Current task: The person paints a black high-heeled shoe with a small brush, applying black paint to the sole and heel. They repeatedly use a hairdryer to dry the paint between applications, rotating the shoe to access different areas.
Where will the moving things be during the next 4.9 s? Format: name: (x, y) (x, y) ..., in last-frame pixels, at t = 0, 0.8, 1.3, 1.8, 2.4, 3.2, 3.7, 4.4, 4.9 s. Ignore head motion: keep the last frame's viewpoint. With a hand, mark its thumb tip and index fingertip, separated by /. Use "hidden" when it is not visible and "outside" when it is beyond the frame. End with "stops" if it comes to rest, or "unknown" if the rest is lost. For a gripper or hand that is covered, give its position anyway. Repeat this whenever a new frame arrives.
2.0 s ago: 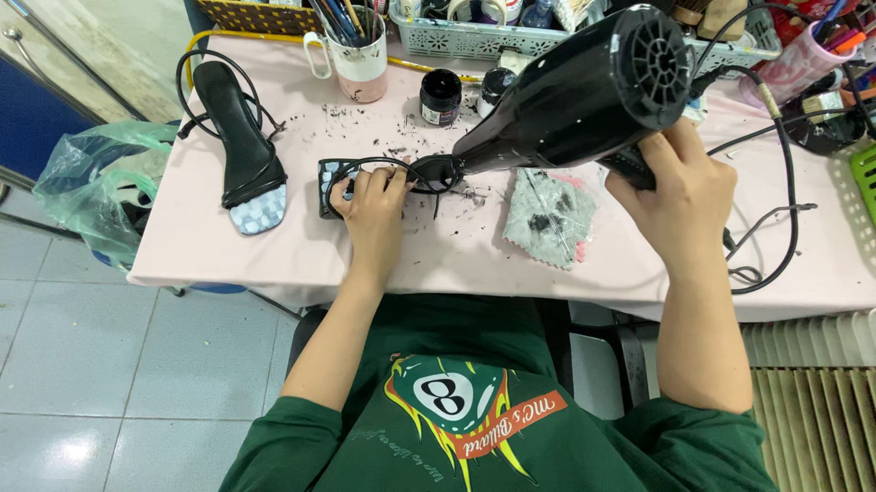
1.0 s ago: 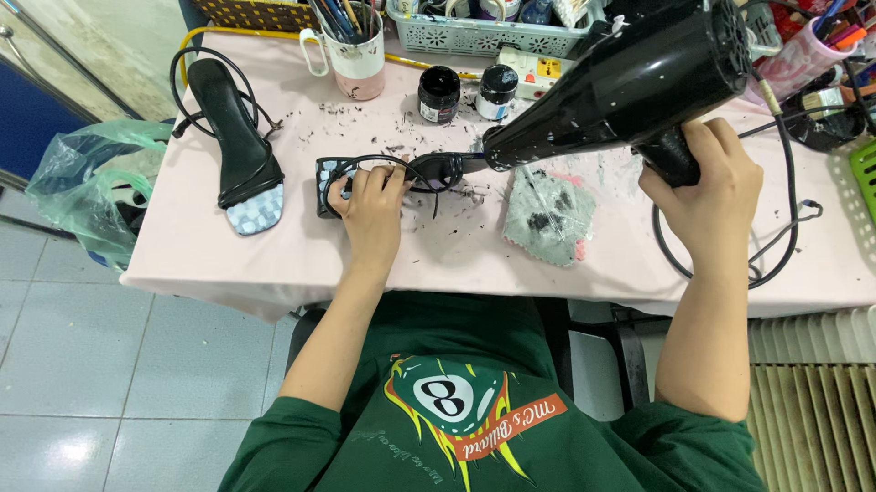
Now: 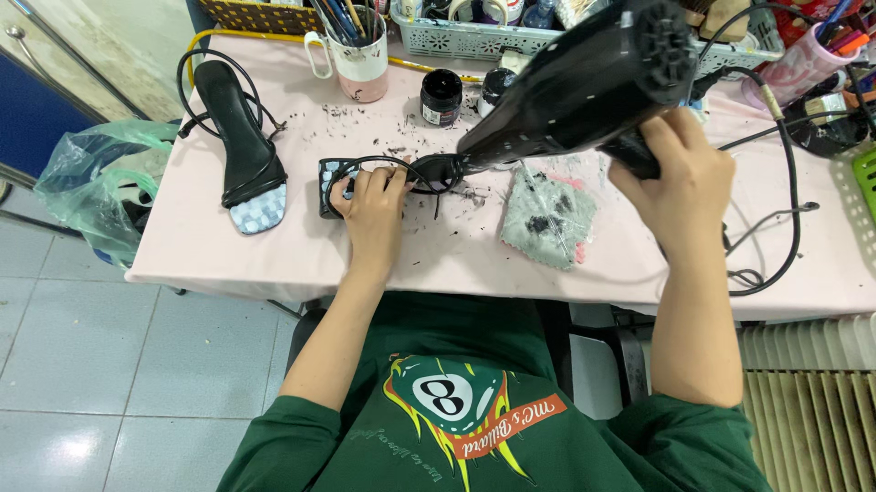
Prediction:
black hairdryer: (591, 89) (700, 102) (660, 109) (623, 114) (687, 89) (650, 124) stops
black strappy sandal with checkered block heel: (398, 176) (396, 151) (402, 161) (400, 161) (404, 146) (436, 159) (448, 136) (448, 130) (423, 159)
left hand: (404, 187)/(401, 171) (398, 166)/(391, 150) (409, 169)/(399, 161) (408, 169)/(390, 168) (408, 157)/(397, 147) (432, 195)/(461, 184) (435, 175)/(464, 167) (463, 203)/(461, 173) (439, 156)/(455, 149)
right hand: (616, 163)/(639, 125) (663, 180)/(702, 152) (660, 179)/(682, 160) (633, 164)/(656, 144) (675, 164)/(702, 146) (544, 166)/(553, 118) (477, 120)/(495, 103) (511, 122)/(505, 135) (485, 185)/(480, 180)

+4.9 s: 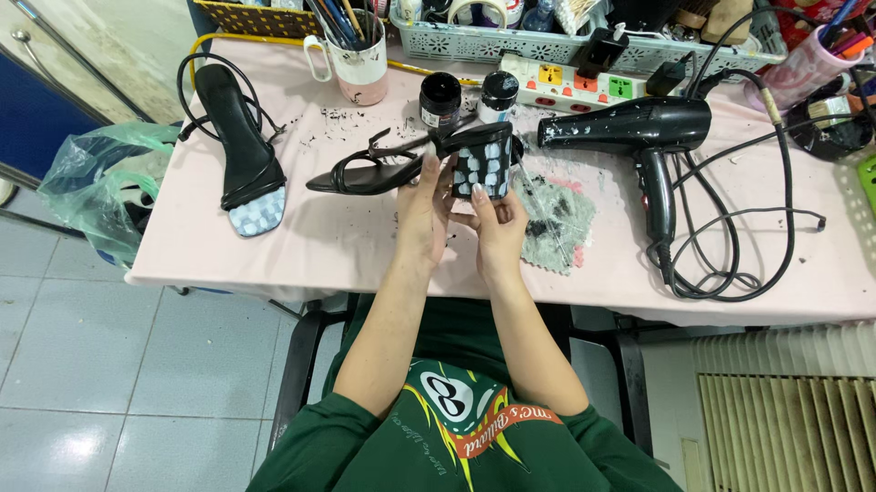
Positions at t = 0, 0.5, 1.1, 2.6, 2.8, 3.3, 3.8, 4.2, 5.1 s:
black strappy sandal with checkered block heel: (418, 161) (409, 174) (396, 173) (387, 180) stops
thin paintbrush: (535, 198) (535, 198) hidden (566, 163) (558, 163) (558, 167) (572, 183) (493, 244) (485, 234)
left hand: (432, 159)/(450, 152) (415, 158)/(409, 148) (400, 160)/(381, 153) (391, 184)/(357, 177) stops
right hand: (480, 188)/(475, 182) (467, 201)/(466, 184) (516, 194)/(527, 178) (556, 164)/(559, 154) (549, 162)/(551, 162) (532, 159)/(537, 160) (556, 167)/(558, 168) (488, 221)/(496, 225) (478, 216)/(484, 217)

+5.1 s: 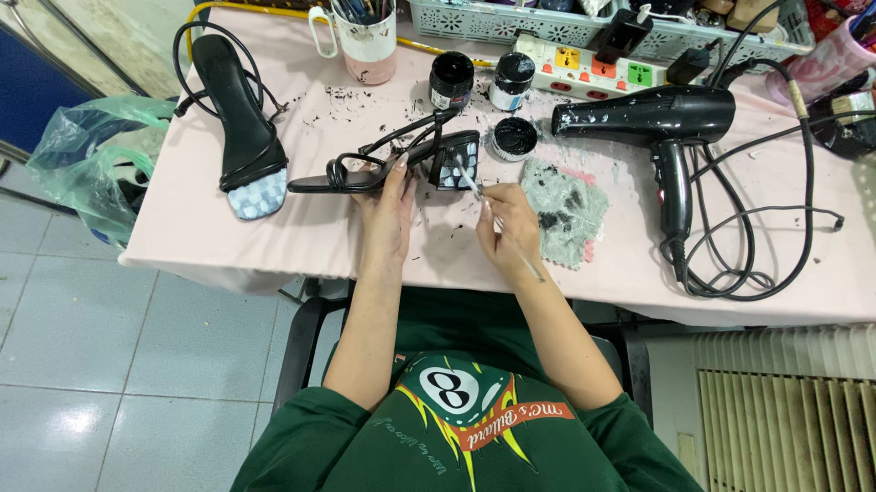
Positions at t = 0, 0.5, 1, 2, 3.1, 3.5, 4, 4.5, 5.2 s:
thin paintbrush: (498, 221) (548, 212) (540, 214) (523, 225) stops
left hand: (401, 170)/(367, 159) (401, 171)/(385, 158) (399, 170)/(384, 156) (404, 169)/(370, 161) stops
right hand: (487, 202)/(494, 203) (527, 195)/(531, 197) (515, 191)/(518, 194) (511, 200)/(521, 213) (506, 197)/(511, 211) (513, 199)/(516, 209) (511, 197)/(515, 209) (506, 196)/(513, 208) (514, 199)/(519, 211)

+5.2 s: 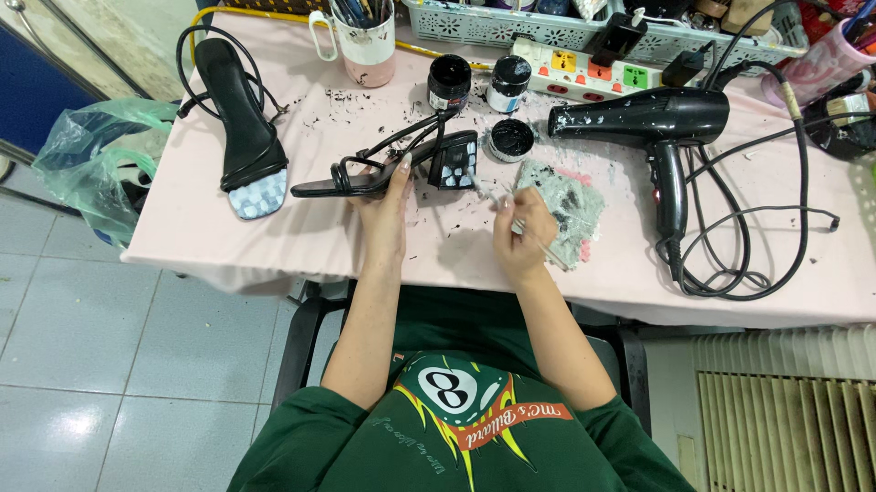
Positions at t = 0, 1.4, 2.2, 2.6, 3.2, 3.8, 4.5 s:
right hand: (511, 199)/(516, 211) (495, 208)/(504, 222) (506, 208)/(512, 222) stops

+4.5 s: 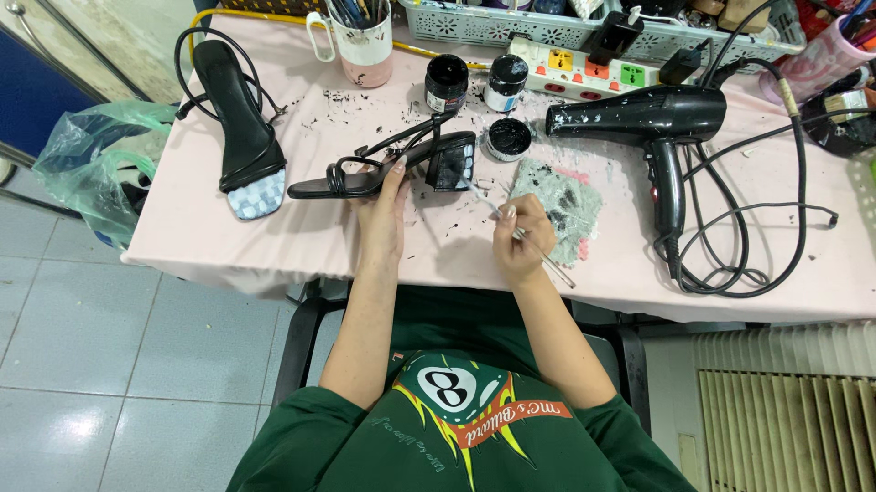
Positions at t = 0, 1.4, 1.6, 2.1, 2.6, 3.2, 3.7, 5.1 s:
thin paintbrush: (517, 231) (549, 227) (575, 215) (582, 191) (564, 206) (473, 206) (473, 213) (509, 208)
left hand: (399, 171)/(372, 161) (402, 166)/(367, 166) (409, 154)/(370, 160) (391, 168)/(366, 143) (373, 171)/(360, 159) (373, 171)/(337, 156) stops
right hand: (504, 205)/(511, 215) (549, 207)/(549, 219) (581, 205)/(581, 205) (577, 186)/(581, 184) (551, 191)/(560, 198) (463, 195)/(476, 200) (458, 196)/(469, 200) (503, 195)/(509, 203)

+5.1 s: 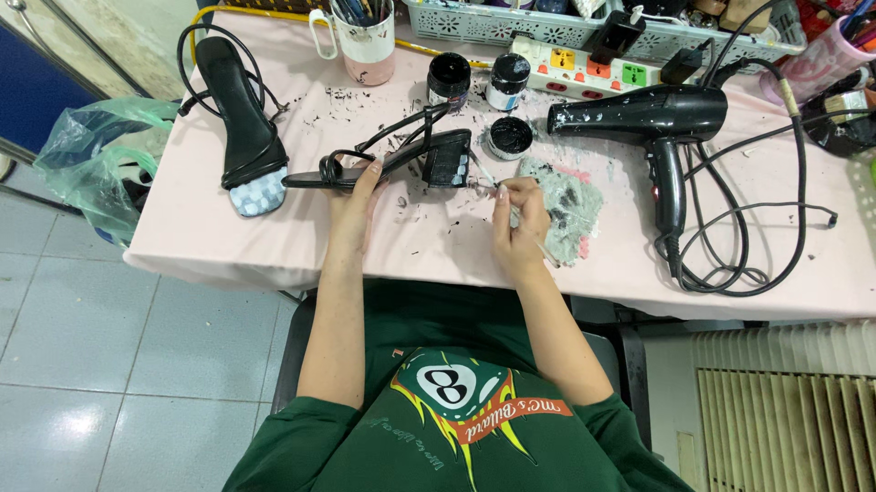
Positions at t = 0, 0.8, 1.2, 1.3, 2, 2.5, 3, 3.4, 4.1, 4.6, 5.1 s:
thin paintbrush: (512, 206) (564, 215) (552, 214) (564, 205) (567, 204) (532, 221) (517, 223) (514, 229) (519, 223) stops
left hand: (376, 169)/(343, 155) (377, 173)/(360, 155) (376, 172)/(366, 159) (376, 172)/(363, 156) (377, 172)/(359, 154) (376, 172)/(357, 154) (376, 170)/(354, 154) (376, 170)/(356, 154) (376, 169)/(357, 152) (377, 173)/(364, 157) (378, 174)/(371, 159)
right hand: (506, 193)/(511, 201) (558, 201)/(563, 207) (554, 203)/(557, 214) (569, 197)/(564, 213) (578, 195)/(575, 204) (524, 217)/(534, 215) (504, 211)/(516, 214) (502, 216)/(512, 219) (510, 213)/(520, 216) (514, 211)/(520, 214) (519, 218)/(529, 220)

